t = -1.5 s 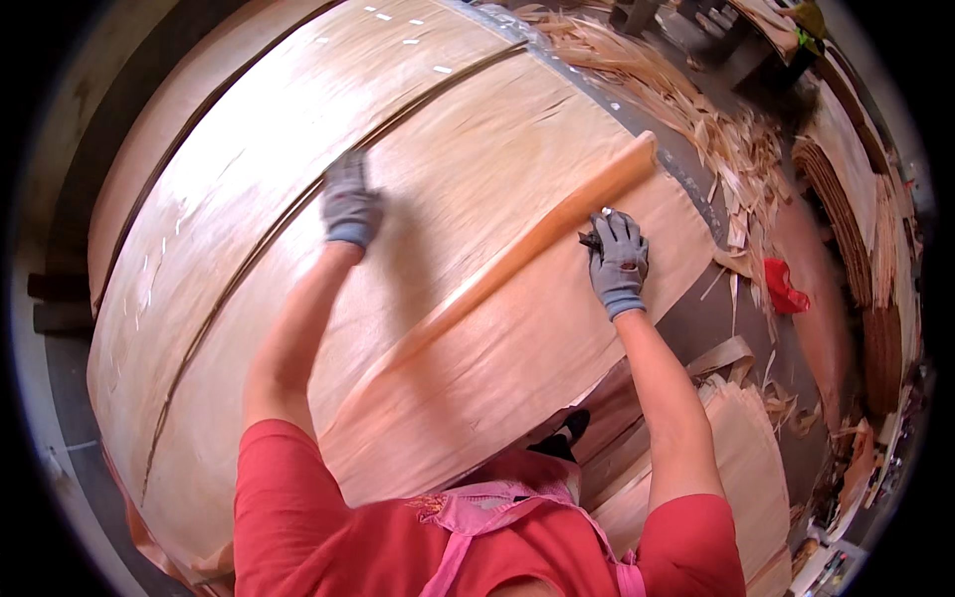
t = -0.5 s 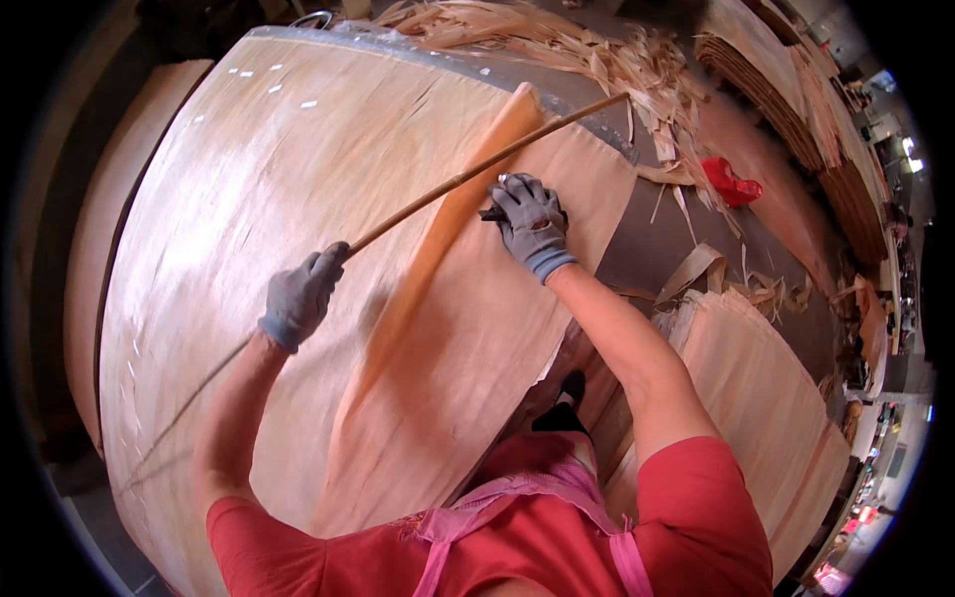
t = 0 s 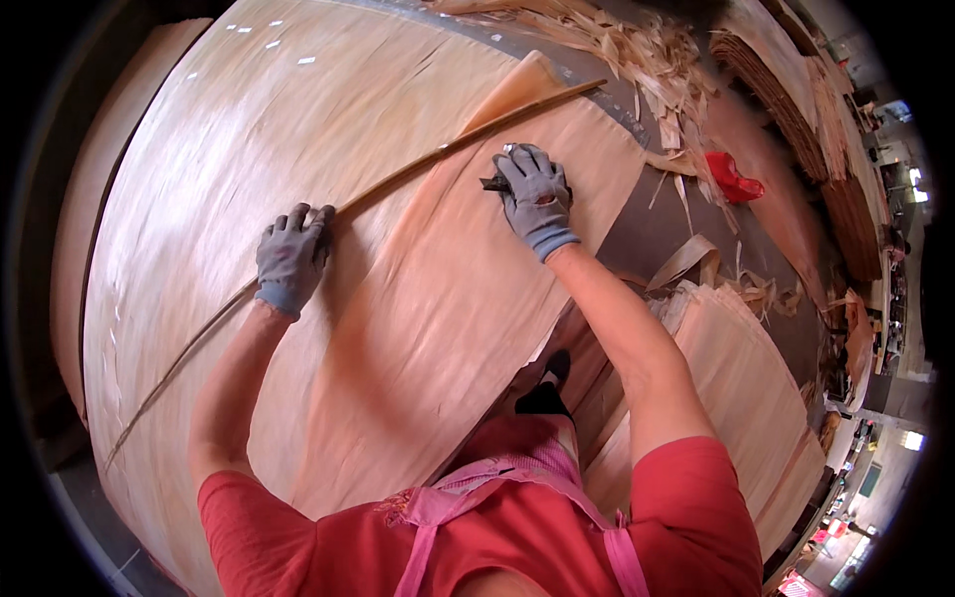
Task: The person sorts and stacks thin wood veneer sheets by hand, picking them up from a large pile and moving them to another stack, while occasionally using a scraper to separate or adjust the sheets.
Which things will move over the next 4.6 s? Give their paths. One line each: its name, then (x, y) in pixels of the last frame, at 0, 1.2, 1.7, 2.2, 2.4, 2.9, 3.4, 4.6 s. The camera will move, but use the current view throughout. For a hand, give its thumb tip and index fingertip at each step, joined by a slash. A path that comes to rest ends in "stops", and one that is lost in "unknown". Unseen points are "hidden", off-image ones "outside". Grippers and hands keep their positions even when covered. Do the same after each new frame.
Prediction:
long thin wooden stick: (331, 221) (132, 389) stops
long pinkish wood veneer sheet: (440, 321) (394, 406) (384, 457) (318, 554) (317, 550) (318, 559) (310, 557) (304, 594)
black utility knife: (497, 184) (540, 157) (424, 284) (330, 546) (340, 529) (340, 537) (315, 535) (351, 517)
left hand: (322, 239)/(329, 207) (377, 482)/(339, 460) (374, 465)/(334, 448) (324, 574)/(303, 580) (316, 576)/(295, 581) (323, 582)/(305, 589) (322, 579)/(307, 582) outside
right hand: (502, 186)/(499, 159) (528, 152)/(525, 136) (413, 280)/(382, 261) (328, 544)/(314, 547) (339, 528)/(328, 528) (341, 535)/(332, 537) (318, 537)/(316, 536) (355, 517)/(351, 518)

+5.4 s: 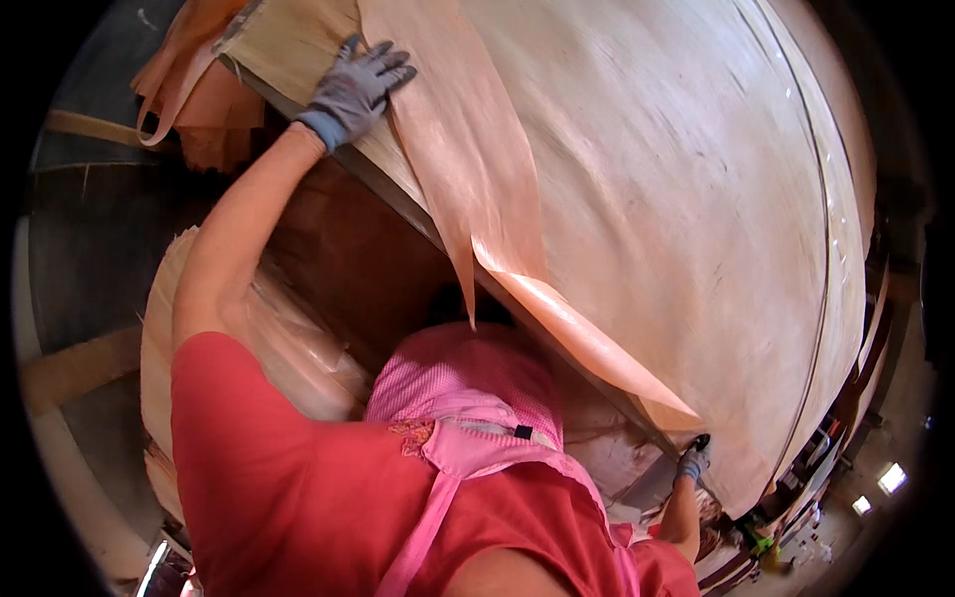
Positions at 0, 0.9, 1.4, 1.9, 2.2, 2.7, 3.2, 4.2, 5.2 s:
long pinkish wood veneer sheet: (515, 269) (545, 205) (506, 159) (509, 186) (530, 209) (494, 161) (483, 144) (431, 145) (540, 239)
black utility knife: (700, 443) (685, 465) (537, 295) (593, 354) (596, 373) (504, 262) (592, 254) (573, 334) (573, 352)
left hand: (381, 88)/(411, 66) (402, 25)/(428, 7) (339, 99)/(358, 65) (297, 38)/(297, 30) (366, 18)/(372, 10) (331, 102)/(359, 73) (301, 86)/(325, 83) (310, 94)/(314, 101) (313, 85)/(326, 47)
right hand: (698, 438)/(704, 431) (684, 461)/(698, 451) (531, 286)/(560, 251) (604, 348)/(637, 329) (599, 368)/(623, 350) (513, 258)/(533, 221) (584, 237)/(602, 215) (574, 327)/(588, 295) (567, 357)/(602, 337)

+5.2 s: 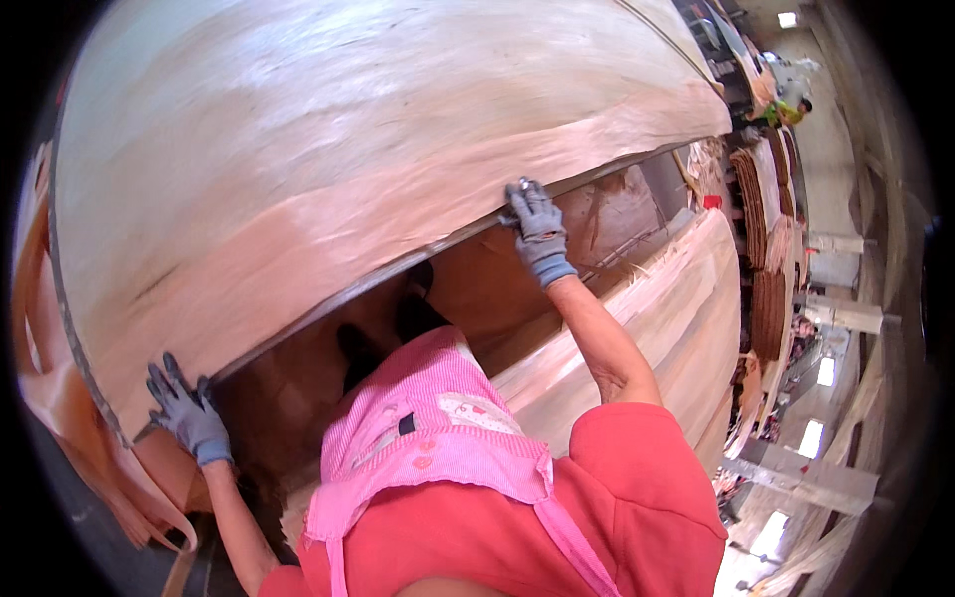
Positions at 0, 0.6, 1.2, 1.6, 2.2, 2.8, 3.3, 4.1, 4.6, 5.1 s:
long pinkish wood veneer sheet: (403, 209) (417, 202) (433, 203) (456, 198) (513, 187) (519, 178) (359, 243) (300, 222) (324, 222) (362, 219)
black utility knife: (513, 213) (557, 179) (557, 191) (592, 189) (645, 140) (629, 136) (608, 134) (381, 211) (400, 209) (397, 270)
left hand: (193, 377)/(163, 354) (191, 375)/(165, 348) (193, 377)/(168, 348) (195, 368)/(167, 341) (173, 354)/(146, 354) (171, 351)/(144, 339) (188, 351)/(154, 348) (195, 346)/(153, 342) (188, 354)/(151, 346) (156, 377)/(130, 370)
right hand: (516, 220)/(511, 183) (550, 186)/(559, 154) (558, 194)/(560, 166) (588, 198)/(598, 170) (643, 141)/(651, 132) (628, 131)/(638, 124) (602, 127)/(603, 111) (376, 223)/(360, 211) (399, 206)/(381, 198) (402, 280)/(378, 251)

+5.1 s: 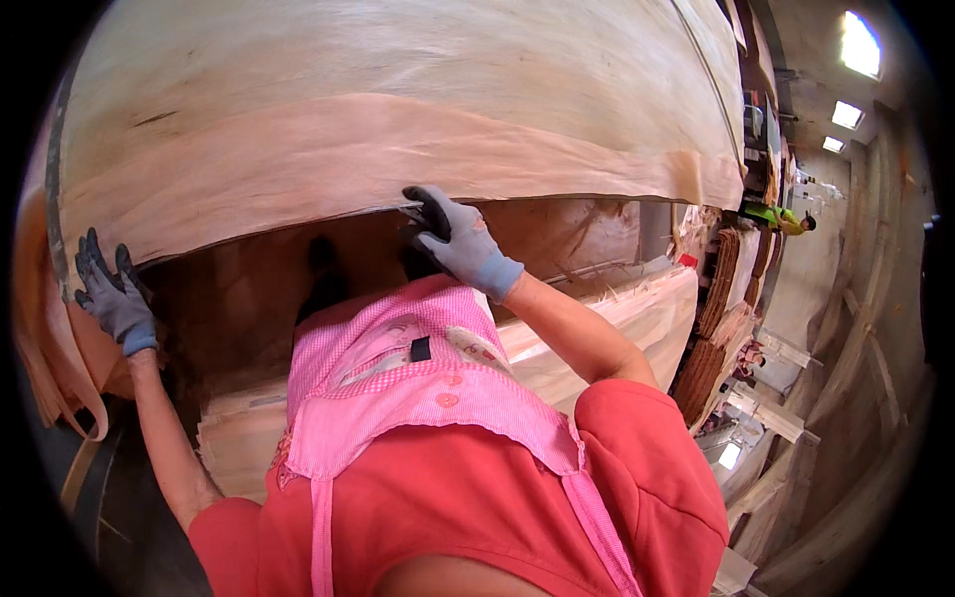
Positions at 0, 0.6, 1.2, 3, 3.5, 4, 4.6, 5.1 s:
long pinkish wood veneer sheet: (395, 152) (246, 219) (304, 202) stops
black utility knife: (424, 218) (315, 175) (95, 192) (434, 141) (521, 157) (584, 164) (510, 57) (510, 57)
narrow veneer offcut: hidden hidden hidden hidden (400, 141) (400, 141) (400, 141) (403, 167)
left hand: (120, 238)/(96, 221) (135, 224)/(96, 216) (130, 200)/(85, 211) (110, 226)/(82, 208) unknown
right hand: (425, 229)/(414, 192) (325, 193)/(294, 170) (112, 184)/(85, 187) (476, 141)/(422, 137) (557, 159)/(515, 157) (614, 165)/(581, 155) (376, 122)/(364, 93) (504, 219)/(493, 212)

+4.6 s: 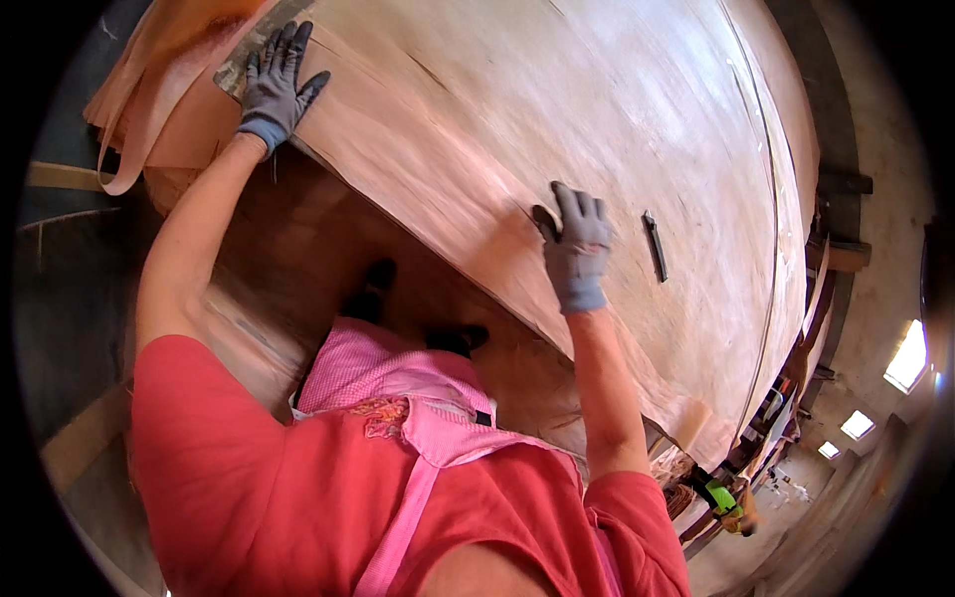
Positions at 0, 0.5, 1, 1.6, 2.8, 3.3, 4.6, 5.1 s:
white paper tape strip: hidden (302, 392) (302, 392) (302, 392) (229, 190) (260, 79) (296, 196) (412, 154)
narrow veneer offcut: (500, 179) (524, 259) (482, 330) hidden hidden hidden hidden hidden
left hand: (326, 72)/(307, 24) (332, 68)/(310, 22) (319, 53)/(284, 3) (260, 366)/(273, 334) (224, 171)/(231, 166) (265, 57)/(265, 62) (302, 175)/(310, 167) (430, 125)/(427, 136)
right hand: (551, 216)/(563, 191) (573, 350)/(570, 340) (527, 363)/(519, 345) (505, 346)/(489, 326) (358, 115)/(357, 83) (322, 58)/(321, 29) (432, 64)/(452, 22) (446, 172)/(448, 128)

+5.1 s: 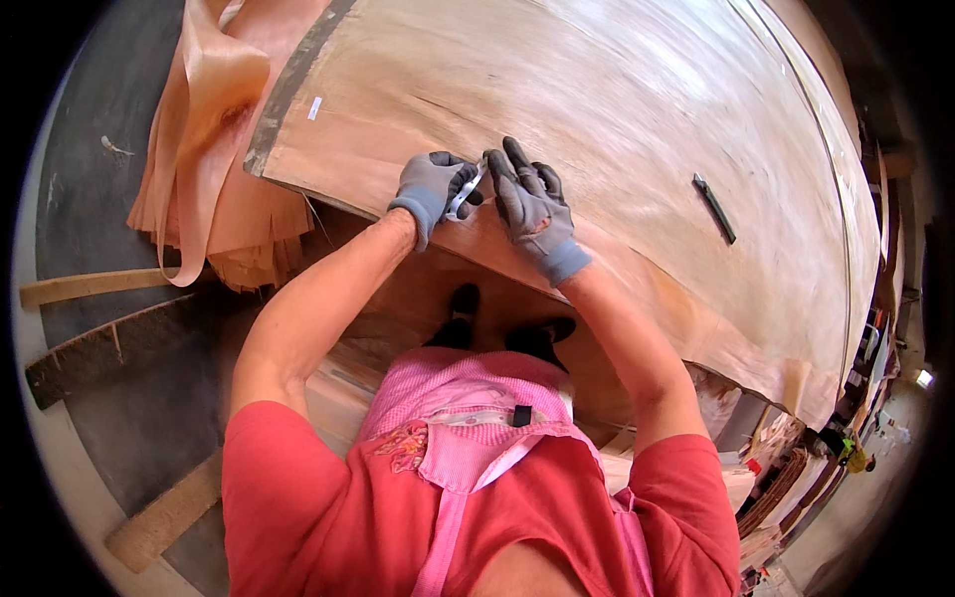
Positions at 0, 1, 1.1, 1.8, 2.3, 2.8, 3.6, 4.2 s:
black utility knife: (715, 210) (715, 210) (715, 210) (715, 210) (715, 210) (715, 210) (743, 262) (677, 436)
white paper tape strip: (466, 191) (523, 243) (523, 270) (622, 293) (627, 276) (584, 253) hidden hidden
left hand: (474, 159)/(474, 170) (517, 190)/(518, 162) (509, 191)/(516, 193) (620, 292)/(617, 292) (611, 281)/(606, 286) (580, 255)/(571, 257) (401, 323)/(407, 300) (720, 366)/(752, 347)
right hand: (503, 199)/(491, 158) (555, 227)/(581, 164) (547, 281)/(558, 221) (667, 272)/(705, 235) (673, 280)/(694, 244) (641, 297)/(639, 264) (735, 263)/(742, 251) (674, 428)/(673, 419)

